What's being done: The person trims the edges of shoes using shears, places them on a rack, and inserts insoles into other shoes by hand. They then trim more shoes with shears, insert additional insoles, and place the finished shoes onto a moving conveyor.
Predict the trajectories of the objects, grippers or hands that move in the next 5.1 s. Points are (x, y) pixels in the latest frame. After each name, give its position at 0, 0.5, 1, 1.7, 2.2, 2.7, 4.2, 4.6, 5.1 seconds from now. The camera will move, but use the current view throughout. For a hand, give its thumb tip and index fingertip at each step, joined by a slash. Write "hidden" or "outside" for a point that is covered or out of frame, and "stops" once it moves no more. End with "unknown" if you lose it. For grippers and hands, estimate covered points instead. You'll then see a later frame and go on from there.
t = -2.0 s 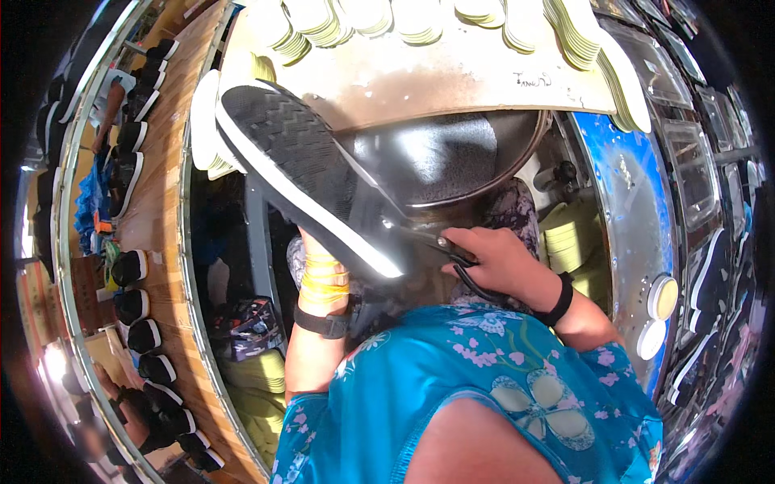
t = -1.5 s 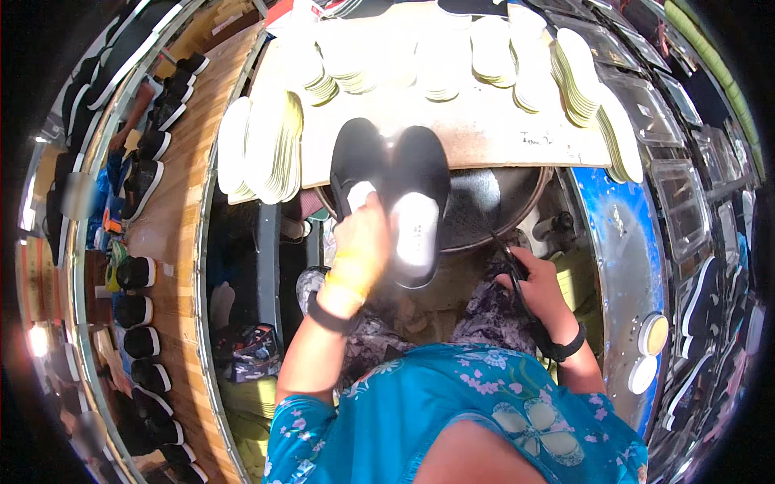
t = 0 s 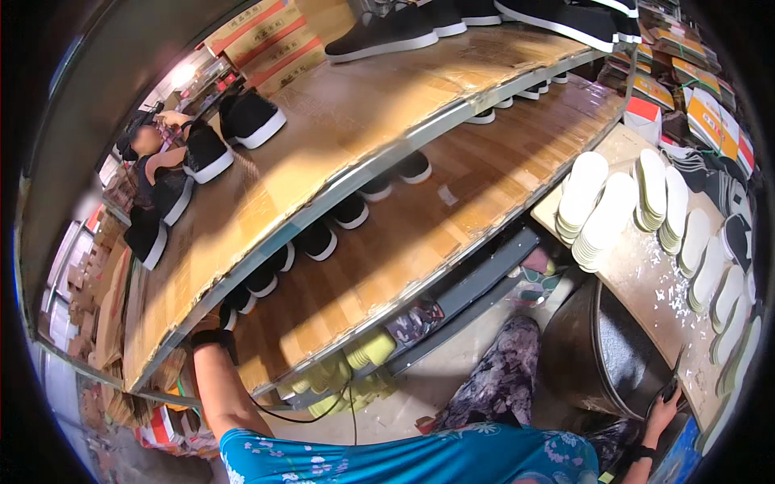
black metal shears: (670, 385) (693, 399) hidden hidden hidden hidden (639, 317) (645, 334) (651, 364)
black slip-on shoe: hidden hidden hidden hidden hidden (697, 364) (585, 322) (587, 321) (627, 310)
black slip-on shoe: hidden hidden hidden hidden hidden (709, 394) (624, 330) (620, 335) (641, 353)
left hand: (230, 267)/(217, 255) (584, 342)/(600, 317) (615, 405)/(628, 386) (619, 414)/(621, 401) (619, 417)/(620, 403) (652, 354)/(650, 337) (586, 325)/(558, 333) (590, 326)/(567, 328) (627, 355)/(607, 341)
right hand: (661, 398)/(680, 382) (676, 416)/(689, 411) unknown

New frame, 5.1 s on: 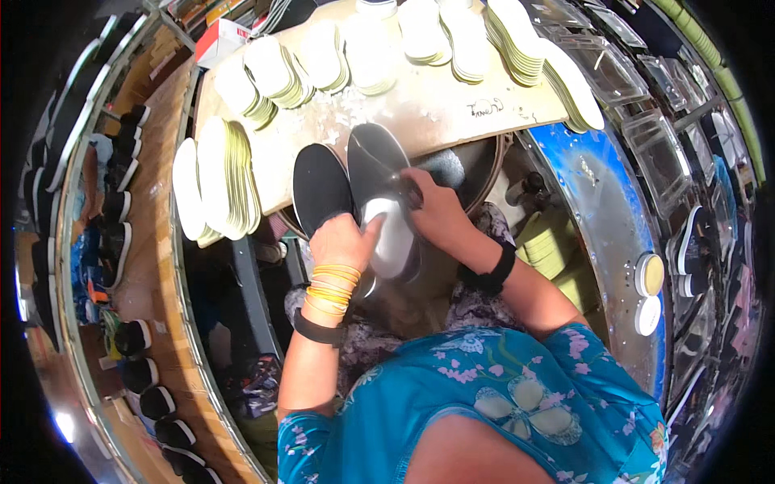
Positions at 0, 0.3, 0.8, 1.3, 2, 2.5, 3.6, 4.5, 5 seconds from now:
black metal shears: (408, 188) (460, 193) (333, 224) (381, 226) (380, 220) (392, 232) (481, 234) (599, 225) (602, 228)
black slip-on shoe: (323, 200) (291, 222) (278, 340) (320, 316) (302, 311) (329, 279) (264, 257) (334, 209) (334, 209)
black slip-on shoe: (384, 200) (335, 242) (314, 278) (355, 264) (358, 272) (354, 239) (328, 223) (388, 191) (388, 191)
left hand: (376, 218)/(350, 234) (297, 276)/(283, 267) (262, 342)/(275, 316) (291, 325)/(303, 303) (304, 359)/(312, 339) (308, 357)/(315, 342) (306, 271)/(306, 270) (197, 352)/(190, 314) (407, 53)/(396, 27)
right hand: (411, 209)/(407, 173) (454, 206)/(453, 188) (350, 274)/(349, 219) (379, 262)/(384, 230) (383, 259)/(390, 220) (392, 267)/(391, 225) (470, 224)/(458, 240) (587, 202)/(586, 177) (468, 72)/(465, 67)

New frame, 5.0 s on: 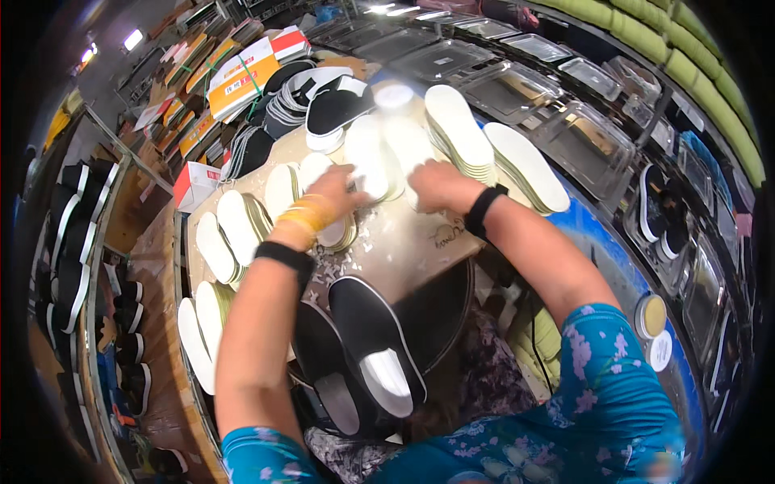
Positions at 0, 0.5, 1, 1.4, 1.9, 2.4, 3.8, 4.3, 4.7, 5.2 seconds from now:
white and green insole: (367, 155) (369, 147) (237, 326) (257, 385) (315, 141) (367, 148) stops
white and green insole: (412, 151) (414, 150) (465, 255) (457, 258) (426, 130) (413, 152) (415, 162) stops
white and green insole: hidden hidden hidden hidden hidden hidden (280, 457) (340, 419) (338, 430) (344, 411)
white and green insole: hidden hidden hidden hidden hidden hidden (472, 350) (386, 388) (389, 366) (397, 369)
left hand: (366, 198)/(350, 167) (384, 187)/(381, 177) (147, 371)/(159, 351) (194, 412)/(206, 399) (318, 199)/(316, 169) (386, 200)/(383, 183) (219, 480)/(231, 479) (356, 467)/(354, 447) (350, 478)/(335, 465) (367, 456)/(360, 436)
right hand: (428, 196)/(424, 189) (429, 198)/(429, 198) (583, 225)/(569, 191) (555, 244)/(548, 205) (470, 159)/(456, 137) (426, 201)/(421, 195) (560, 301)/(547, 289) (422, 424)/(401, 420) (418, 403)/(402, 396) (377, 425)/(355, 415)

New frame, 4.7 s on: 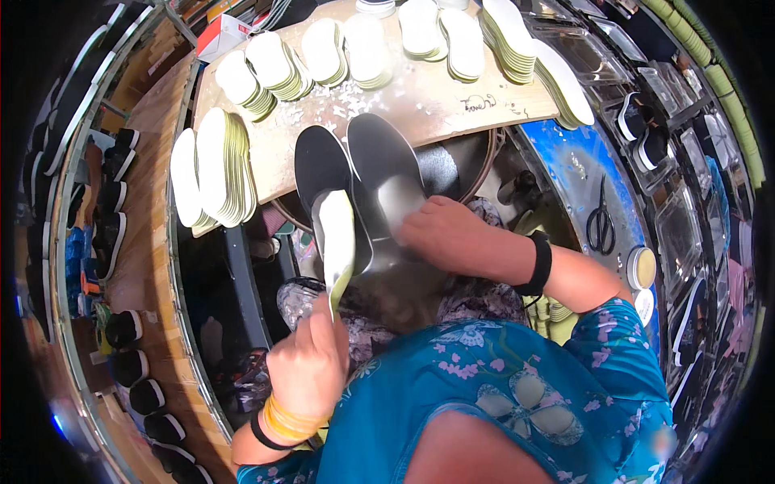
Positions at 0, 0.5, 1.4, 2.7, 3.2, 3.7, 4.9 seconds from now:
pair of black shoes with brown accents: (642, 131) (642, 131) (642, 131) hidden hidden (624, 86) (377, 190)
white and green insole: (337, 248) (339, 247) (338, 212) hidden hidden hidden hidden
left hand: (334, 321)/(321, 296) (353, 307)/(352, 276) (348, 258)/(345, 250) unknown
right hand: (423, 251)/(408, 240) (370, 275)/(349, 257) (412, 235)/(404, 218) (414, 232)/(422, 227) (402, 231)/(406, 225) (630, 93)/(645, 89) (373, 279)/(372, 267)

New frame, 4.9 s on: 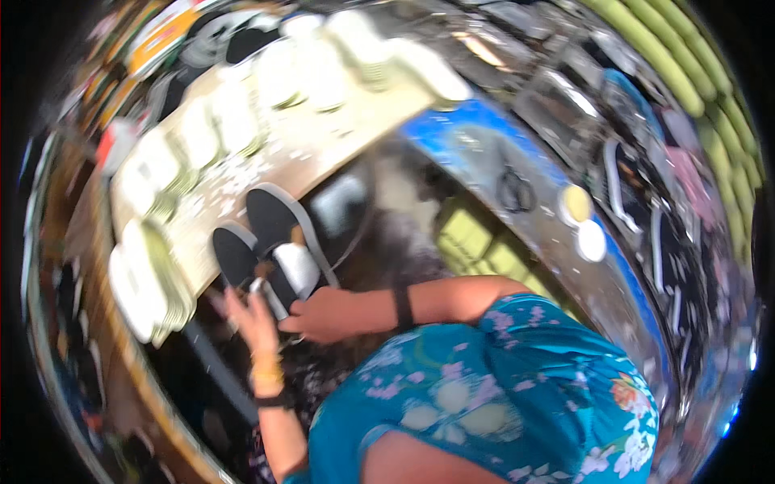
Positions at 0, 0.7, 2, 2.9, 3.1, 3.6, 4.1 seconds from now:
black metal shears: (513, 185) (510, 173) (308, 250) (526, 195) stops
pair of black shoes with brown accents: (276, 254) (268, 264) (276, 309) (275, 248) (265, 245) (272, 267) (272, 267)
left hand: (253, 293)/(229, 287) (269, 275)/(265, 292) (276, 336)/(283, 323) (271, 278)/(273, 279) (267, 279)/(260, 266) (157, 331)/(141, 314) (124, 328)/(121, 320)
right hand: (310, 328)/(305, 318) (518, 179)/(527, 159) (314, 273)/(311, 244) (389, 207)/(384, 166) (318, 269)/(301, 237) (167, 316)/(160, 305) (131, 278)/(128, 276)

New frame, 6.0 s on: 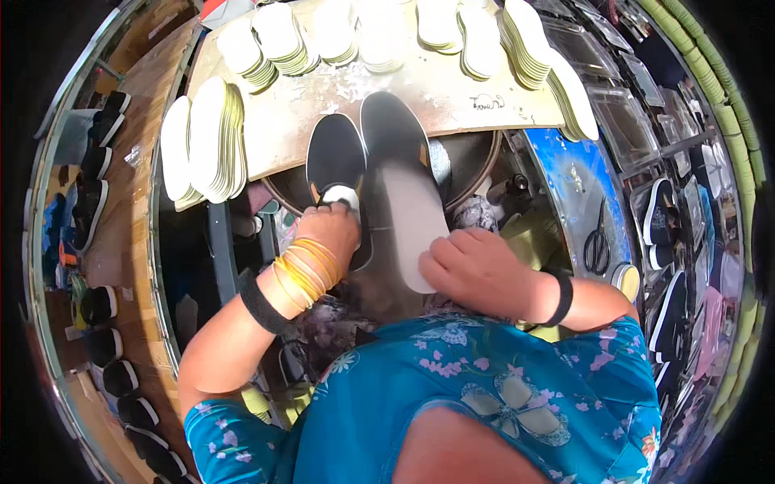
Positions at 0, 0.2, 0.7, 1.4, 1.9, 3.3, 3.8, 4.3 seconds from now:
pair of black shoes with brown accents: (373, 175) (373, 175) (371, 174) (356, 173) (363, 163) hidden hidden hidden
pair of black shoes with brown accents: (660, 224) (660, 224) (660, 224) hidden hidden hidden (703, 178) (697, 159)
white and green insole: (415, 224) (410, 196) (391, 184) (396, 185) (397, 178) hidden hidden hidden
left hand: (338, 241)/(337, 224) (340, 248)/(340, 215) (338, 253)/(337, 243) (367, 191)/(356, 180) (386, 178)/(386, 177) unknown
right hand: (447, 274)/(440, 266) (436, 209)/(432, 204) (411, 209)/(403, 205) (417, 192)/(394, 162) (421, 198)/(402, 165) (378, 229)/(367, 208) (647, 180)/(661, 174) (656, 159)/(656, 163)

